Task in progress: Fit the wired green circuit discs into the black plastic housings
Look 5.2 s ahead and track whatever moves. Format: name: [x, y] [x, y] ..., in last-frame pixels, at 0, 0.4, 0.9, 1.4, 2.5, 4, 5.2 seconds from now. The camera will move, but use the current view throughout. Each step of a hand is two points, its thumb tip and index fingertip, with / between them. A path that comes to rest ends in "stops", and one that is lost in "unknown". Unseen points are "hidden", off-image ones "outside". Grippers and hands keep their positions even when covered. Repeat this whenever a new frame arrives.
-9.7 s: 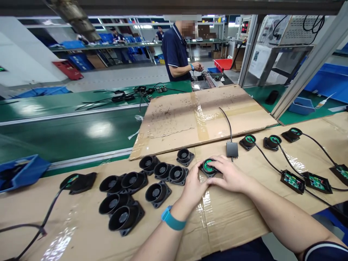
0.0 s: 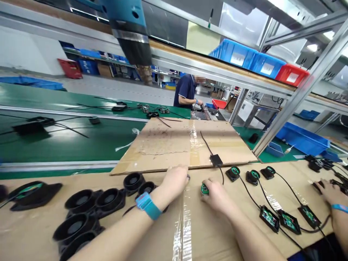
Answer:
wired green circuit disc: [205, 189] [205, 193] [198, 198] [196, 197] [197, 193] [217, 181] hidden
black plastic housing: [186, 178] [190, 196] [191, 202] [194, 202] [196, 195] [216, 184] hidden
black plastic housing: [147, 189] [147, 189] [147, 189] [147, 189] [147, 189] [176, 202] [158, 194]
wired green circuit disc: hidden hidden hidden hidden hidden [176, 140] [184, 181]
left hand: [186, 179]/[186, 176] [194, 207]/[189, 185] [192, 205]/[194, 191] [190, 207]/[195, 191] [193, 210]/[189, 187] [182, 202]/[184, 186] [175, 196]/[172, 184]
right hand: [206, 196]/[202, 186] [203, 201]/[201, 191] [192, 207]/[196, 190] [193, 206]/[194, 191] [195, 196]/[197, 188] [244, 215]/[245, 215] [186, 185]/[188, 176]

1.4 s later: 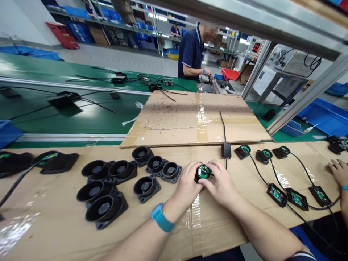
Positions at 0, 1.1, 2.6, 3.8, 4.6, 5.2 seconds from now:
wired green circuit disc: [203, 172] [205, 168] [226, 157] hidden [225, 158] [225, 158]
black plastic housing: [202, 175] [203, 170] [224, 160] hidden [224, 161] [224, 161]
black plastic housing: [171, 172] [171, 172] [188, 173] [177, 164] [186, 170] [188, 174]
wired green circuit disc: hidden hidden [181, 113] [191, 157] [195, 172] [189, 171]
left hand: [198, 179]/[202, 166] [201, 184]/[197, 162] [190, 175]/[191, 161] [183, 169]/[179, 158] [189, 175]/[189, 163] [192, 175]/[190, 164]
right hand: [201, 180]/[202, 166] [203, 170]/[205, 163] [252, 190]/[252, 190] [194, 160]/[195, 152] [195, 178]/[197, 165] [188, 181]/[189, 166]

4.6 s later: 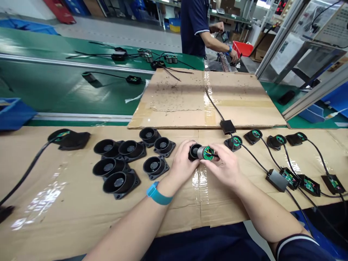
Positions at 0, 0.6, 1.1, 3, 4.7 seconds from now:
black plastic housing: [195, 152] [198, 155] [203, 149] [207, 150] hidden
wired green circuit disc: [207, 153] [199, 152] [208, 151] [207, 147] hidden
left hand: [198, 156]/[198, 144] [201, 156]/[199, 146] [199, 160]/[191, 137] [205, 156]/[203, 143] unknown
right hand: [204, 160]/[207, 147] [197, 162]/[198, 148] [204, 156]/[206, 145] [237, 185]/[243, 176] [161, 171]/[174, 165]

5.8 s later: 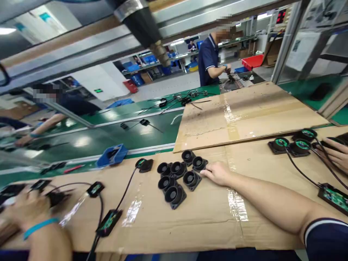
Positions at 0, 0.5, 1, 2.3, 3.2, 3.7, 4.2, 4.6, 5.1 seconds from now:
black plastic housing: hidden [211, 193] [207, 153] stops
black plastic housing: hidden [209, 215] [241, 176] [223, 161] [226, 162] [224, 159] [224, 162] [222, 163] [230, 168]
wired green circuit disc: hidden hidden hidden hidden [214, 115] [246, 152] [244, 168] [244, 165] [231, 166]
right hand: [201, 171]/[209, 175] [220, 139]/[225, 150] [226, 133]/[222, 145] [218, 140]/[218, 148] [215, 117]/[209, 112] [241, 159]/[244, 153] [242, 175]/[241, 167] [240, 170]/[238, 159] [229, 173]/[230, 162]

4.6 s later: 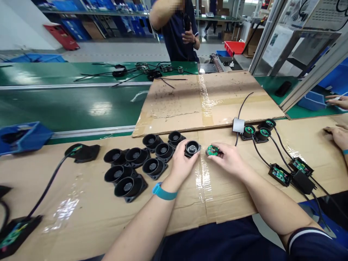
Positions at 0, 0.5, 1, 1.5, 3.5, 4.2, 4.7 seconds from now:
black plastic housing: [191, 149] [199, 154] [200, 155] [203, 151] [98, 144] [101, 142] [103, 139]
wired green circuit disc: [213, 151] [201, 152] [202, 152] [205, 149] [90, 144] [94, 140] [97, 138]
left hand: [197, 151]/[192, 141] [199, 158]/[199, 145] [210, 166]/[198, 142] [181, 168]/[187, 143] [91, 147]/[92, 134] [83, 193]/[64, 181] [43, 191]/[37, 208]
right hand: [209, 156]/[208, 145] [197, 160]/[199, 148] [198, 159]/[199, 151] [199, 158]/[201, 151] [171, 160]/[173, 158] [171, 159]/[173, 159] [171, 161]/[174, 161]

